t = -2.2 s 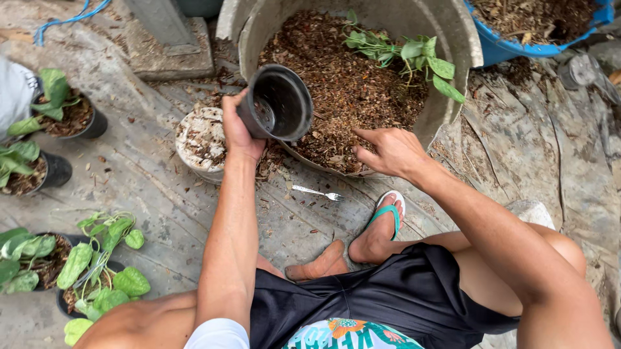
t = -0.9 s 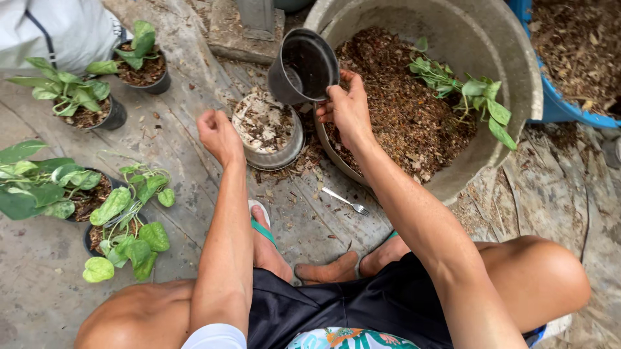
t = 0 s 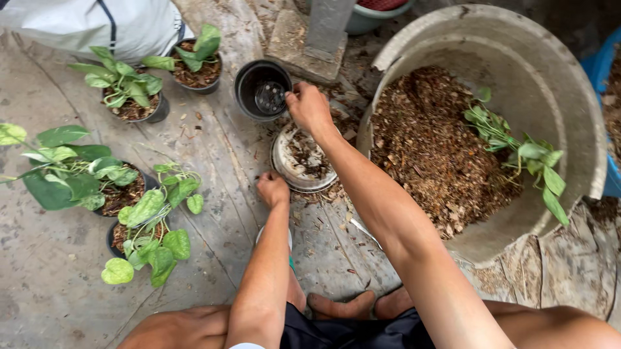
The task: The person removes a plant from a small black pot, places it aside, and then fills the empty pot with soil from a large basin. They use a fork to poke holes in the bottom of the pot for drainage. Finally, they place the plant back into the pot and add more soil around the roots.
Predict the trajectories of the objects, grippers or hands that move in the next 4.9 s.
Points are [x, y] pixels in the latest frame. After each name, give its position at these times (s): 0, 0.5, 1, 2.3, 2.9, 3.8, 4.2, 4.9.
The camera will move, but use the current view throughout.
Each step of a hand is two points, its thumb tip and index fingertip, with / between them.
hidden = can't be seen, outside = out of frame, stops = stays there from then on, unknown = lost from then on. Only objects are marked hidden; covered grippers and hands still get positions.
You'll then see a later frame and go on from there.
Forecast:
small black plastic pot: [263, 90] [247, 126] stops
white ribbed plastic pot: [305, 157] [306, 155] [309, 152] [435, 81] [266, 103] [234, 139] [231, 135] [239, 112]
left hand: [273, 171]/[274, 171] [275, 172]/[275, 171] [275, 171]/[274, 168] [373, 24]/[376, 24] [206, 123]/[219, 108] [176, 147]/[193, 130] [179, 142]/[193, 127] [188, 133]/[201, 116]
right hand: [288, 94]/[295, 91] [260, 105]/[257, 85] [350, 150]/[361, 139] [388, 173]/[390, 160] [320, 160]/[341, 146] [324, 116]/[341, 105] [329, 109]/[345, 99] [322, 168]/[320, 159]

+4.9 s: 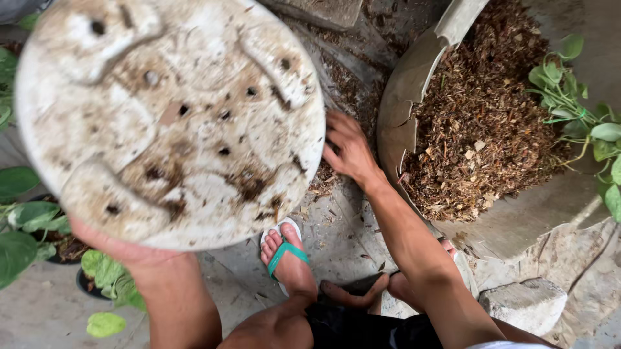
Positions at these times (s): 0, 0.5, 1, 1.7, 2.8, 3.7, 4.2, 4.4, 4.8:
white ribbed plastic pot: [173, 116] hidden hidden hidden [243, 135] [449, 227] [441, 194] [522, 239] [522, 239]
left hand: [73, 175]/[95, 125] [116, 184]/[129, 138] [131, 179]/[139, 117] [68, 184]/[96, 122] [83, 179]/[117, 124] [283, 165]/[298, 145] [281, 146]/[285, 130] [285, 151]/[284, 139] [455, 174]/[452, 144]
right hand: [319, 147]/[317, 130] [290, 190]/[288, 160] [320, 165]/[322, 149] [349, 159]/[357, 138] [311, 191]/[318, 165] [545, 163]/[544, 153] [504, 192]/[493, 195] [499, 186]/[488, 190] [517, 175]/[464, 165]

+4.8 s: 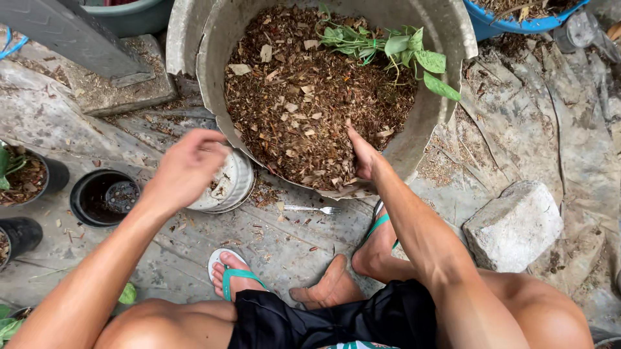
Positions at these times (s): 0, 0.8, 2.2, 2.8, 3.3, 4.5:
left hand: [220, 156]/[220, 139] [253, 97]/[234, 84] [265, 63]/[234, 68] [269, 74]/[262, 63] [245, 124]/[236, 97] [62, 224]/[23, 230]
right hand: [347, 120]/[328, 136] [318, 55]/[311, 61] [331, 51]/[318, 52] [290, 145]/[287, 111] [295, 163]/[299, 119] [268, 143]/[262, 115]

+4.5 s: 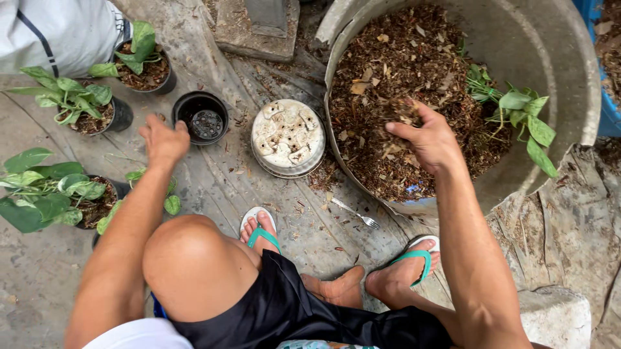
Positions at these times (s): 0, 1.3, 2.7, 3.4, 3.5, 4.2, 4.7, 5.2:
small black plastic pot: [201, 118] [430, 136] [309, 128] stops
bunch of leafy green cuttings: [509, 107] [509, 107] [514, 106] outside outside [523, 88] [550, 38] [505, 89]
left hand: [182, 121]/[154, 112] [413, 121]/[415, 121] [268, 108]/[244, 82] [470, 118]/[460, 100] [502, 102]/[492, 95] [533, 30]/[558, 47] [531, 30]/[515, 36] [480, 127]/[477, 125]
right hand: [390, 127]/[394, 103] [417, 157]/[410, 134] [494, 127]/[502, 130] outside outside [549, 156]/[540, 151] [571, 122]/[565, 107] [522, 106]/[514, 113]

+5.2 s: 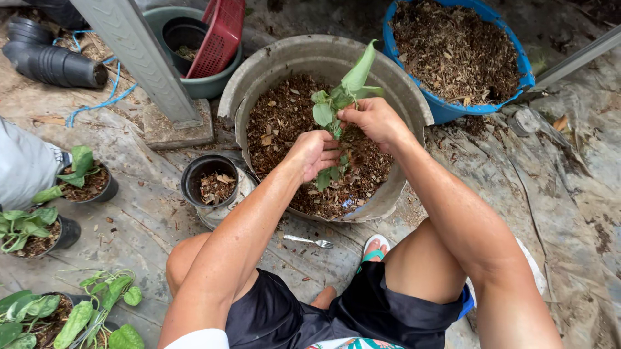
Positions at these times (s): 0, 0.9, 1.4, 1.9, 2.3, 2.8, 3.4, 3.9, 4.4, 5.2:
bunch of leafy green cuttings: [340, 109] [348, 107] [345, 109] [345, 112] [344, 119] [343, 123] [335, 122] [326, 88] [335, 84] [339, 88]
left hand: [330, 135]/[335, 136] [339, 115]/[338, 127] [349, 122]/[333, 106] [345, 118]/[332, 107] [326, 124]/[325, 112] [333, 142]/[336, 138] [333, 143]/[339, 141] [330, 116]/[338, 116] [317, 99]/[326, 102] [317, 94]/[329, 101]
right hand: [340, 113]/[340, 119] [355, 125]/[354, 112] [353, 134]/[356, 114] [353, 140]/[357, 116] [357, 135]/[358, 110] [357, 132]/[352, 106] [351, 136]/[345, 116] [344, 135]/[336, 112] [342, 128]/[344, 123] [365, 108]/[362, 101]

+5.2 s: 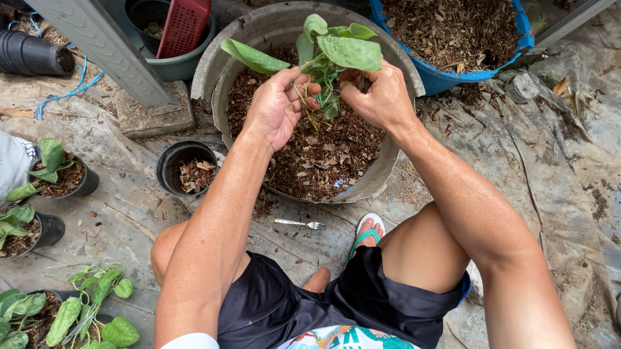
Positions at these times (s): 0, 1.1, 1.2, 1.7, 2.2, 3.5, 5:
bunch of leafy green cuttings: [315, 60] [315, 51] [316, 52] [306, 50] [308, 51] [317, 60] [139, 115]
left hand: [294, 69]/[308, 76] [279, 60]/[299, 66] [280, 61]/[302, 67] [268, 56]/[289, 63] [287, 69]/[302, 72] [296, 84]/[302, 84] [140, 159]/[144, 149]
right hand: [346, 81]/[343, 73] [327, 92]/[334, 74] [328, 89]/[334, 74] [341, 85]/[342, 74] [355, 61]/[356, 50] [316, 78]/[318, 67] [155, 107]/[161, 93]

